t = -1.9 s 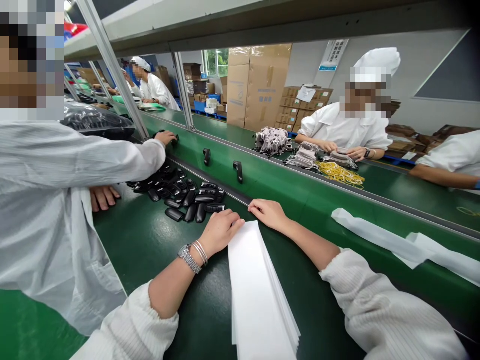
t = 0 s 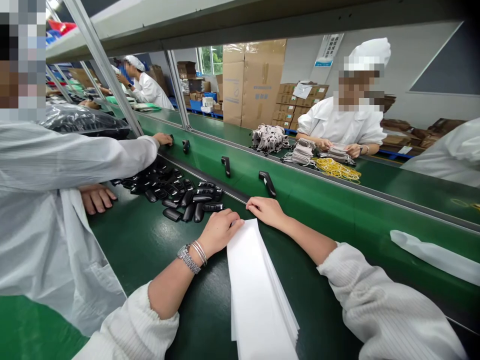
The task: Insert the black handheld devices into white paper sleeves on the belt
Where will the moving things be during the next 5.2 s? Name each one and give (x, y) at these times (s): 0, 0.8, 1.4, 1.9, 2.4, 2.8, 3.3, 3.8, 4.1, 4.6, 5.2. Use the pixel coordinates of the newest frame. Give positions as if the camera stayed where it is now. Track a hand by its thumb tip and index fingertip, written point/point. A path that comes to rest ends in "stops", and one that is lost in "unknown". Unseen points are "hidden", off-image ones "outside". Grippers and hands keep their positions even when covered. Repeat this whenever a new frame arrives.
black handheld device: (267, 183) (267, 183) (289, 182) (267, 185) (241, 202) hidden hidden hidden hidden hidden hidden
black handheld device: (226, 166) (226, 166) (226, 166) (226, 166) (226, 166) (255, 176) (272, 182) (256, 191) hidden hidden hidden
black handheld device: (186, 146) (186, 146) (186, 146) (186, 146) (186, 146) (186, 146) (186, 146) (186, 146) (186, 146) (186, 146) (245, 169)
white paper sleeve: (259, 290) (259, 290) (259, 290) (258, 286) (249, 267) (289, 196) (334, 190) stops
white paper sleeve: hidden hidden hidden hidden hidden (260, 288) (260, 288) (260, 283) (238, 265) (313, 200) (313, 200)
left hand: (242, 220)/(239, 227) (242, 221)/(240, 227) (238, 217)/(236, 228) (243, 219)/(242, 224) (240, 211)/(240, 214) (241, 223)/(232, 223) (239, 218)/(234, 229) (244, 217)/(242, 220) (231, 203)/(230, 208) (238, 231)/(229, 228) (235, 218)/(237, 220)
right hand: (251, 206)/(247, 210) (251, 207)/(247, 211) (289, 185)/(292, 180) (267, 175)/(279, 158) (241, 201)/(237, 199) (273, 171)/(272, 178) (272, 183)/(274, 173) (245, 199)/(254, 172) (231, 221)/(232, 224) (270, 177)/(269, 172) (247, 179)/(251, 165)

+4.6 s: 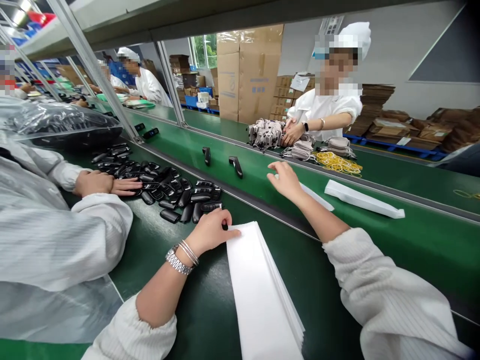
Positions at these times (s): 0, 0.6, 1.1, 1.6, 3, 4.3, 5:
black handheld device: (235, 166) (244, 167) (253, 194) (258, 192) hidden hidden hidden
black handheld device: (206, 156) (206, 156) (206, 156) (206, 156) (244, 167) hidden hidden
white paper sleeve: (260, 292) (260, 292) (261, 292) (260, 292) outside stops
white paper sleeve: hidden hidden hidden hidden (258, 284) (292, 176) (356, 199)
left hand: (238, 231)/(229, 228) (234, 219)/(237, 221) (244, 220)/(243, 225) (245, 221)/(244, 224) (236, 216)/(233, 226) (234, 211)/(234, 219) (242, 214)/(238, 226)
right hand: (270, 174)/(269, 169) (247, 177)/(250, 161) (249, 201)/(260, 170) (251, 197)/(266, 166) (245, 175)/(247, 165) (281, 174)/(281, 160) (265, 188)/(270, 170)

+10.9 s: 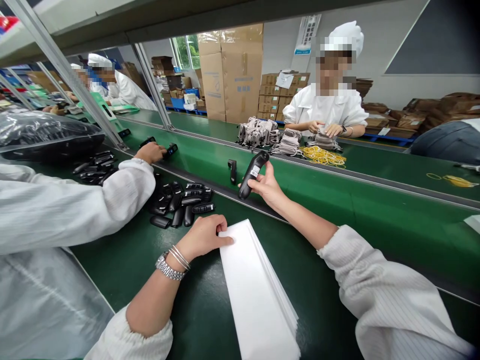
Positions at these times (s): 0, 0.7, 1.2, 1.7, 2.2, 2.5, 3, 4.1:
black handheld device: (253, 174) (245, 183) (239, 190) (234, 193) (236, 202) (230, 198) hidden hidden
black handheld device: (233, 171) (233, 171) (233, 171) (233, 171) (233, 171) (233, 171) (233, 171) (246, 188)
white paper sleeve: (255, 290) (252, 286) (250, 283) (226, 287) (214, 292) (219, 276) (247, 274) (375, 211)
left hand: (231, 239)/(223, 235) (229, 223)/(227, 232) (232, 215)/(231, 222) (231, 214)/(231, 218) (230, 213)/(230, 219) (228, 212)/(228, 217) (219, 204)/(219, 212) (236, 222)/(230, 225)
right hand: (248, 180)/(261, 157) (241, 188)/(253, 161) (233, 197)/(244, 165) (229, 199)/(235, 176) (234, 204)/(233, 190) (229, 201)/(223, 192) (220, 217)/(222, 221) (250, 177)/(251, 162)

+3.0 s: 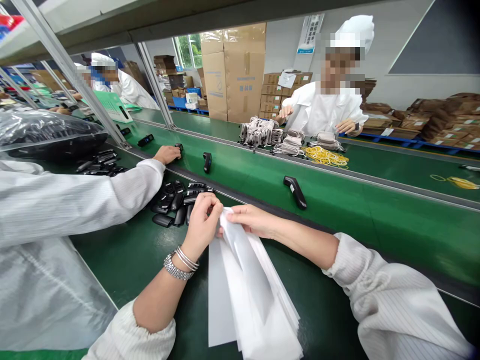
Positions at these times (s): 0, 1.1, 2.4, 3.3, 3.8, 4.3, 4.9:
black handheld device: (295, 192) (249, 188) hidden hidden hidden hidden hidden
black handheld device: (207, 162) (207, 162) (235, 170) hidden hidden hidden hidden
black handheld device: (179, 150) (179, 150) (179, 150) (179, 150) (179, 150) (229, 169) hidden
white paper sleeve: (251, 275) (383, 213) stops
white paper sleeve: hidden (248, 283) (438, 226) stops
white paper sleeve: hidden hidden (253, 282) (227, 270) (267, 185) stops
white paper sleeve: hidden hidden hidden hidden (253, 288) (248, 281) (215, 272)
left hand: (221, 204)/(222, 212) (238, 222)/(233, 225) (226, 216)/(225, 225) (217, 204)/(218, 212) (228, 233)/(222, 238) (227, 221)/(229, 222) (224, 207)/(223, 212)
right hand: (223, 217)/(224, 221) (253, 177)/(253, 162) (236, 176)/(238, 165) (222, 210)/(220, 217) (233, 182)/(229, 170) (234, 174)/(239, 161) (227, 219)/(224, 223)

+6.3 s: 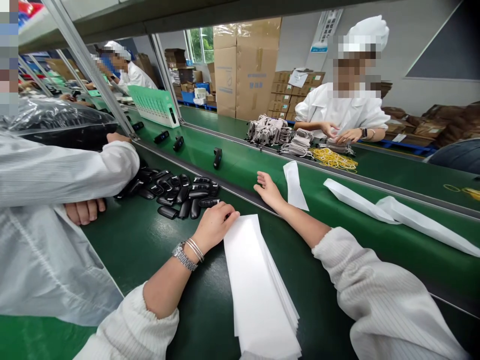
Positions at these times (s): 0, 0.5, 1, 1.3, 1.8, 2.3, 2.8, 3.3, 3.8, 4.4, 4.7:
black handheld device: (217, 158) (217, 158) (217, 158) (217, 158) (217, 158) (217, 158) (261, 175) (261, 169) (249, 179) (247, 183) (244, 183)
left hand: (238, 213)/(235, 220) (240, 214)/(237, 221) (240, 215)/(237, 221) (240, 216)/(238, 222) (241, 217)/(239, 223) (242, 218)/(239, 223) (238, 224)/(233, 225) (234, 215)/(231, 225) (237, 210)/(235, 220) stops
right hand: (255, 186)/(256, 173) (255, 188)/(253, 178) (255, 187)/(255, 175) (254, 188)/(254, 176) (255, 189)/(254, 177) (255, 189)/(253, 177) (259, 186)/(259, 181) (259, 176)/(268, 160) (246, 184)/(259, 162) (243, 185)/(256, 163) (242, 184)/(254, 163)

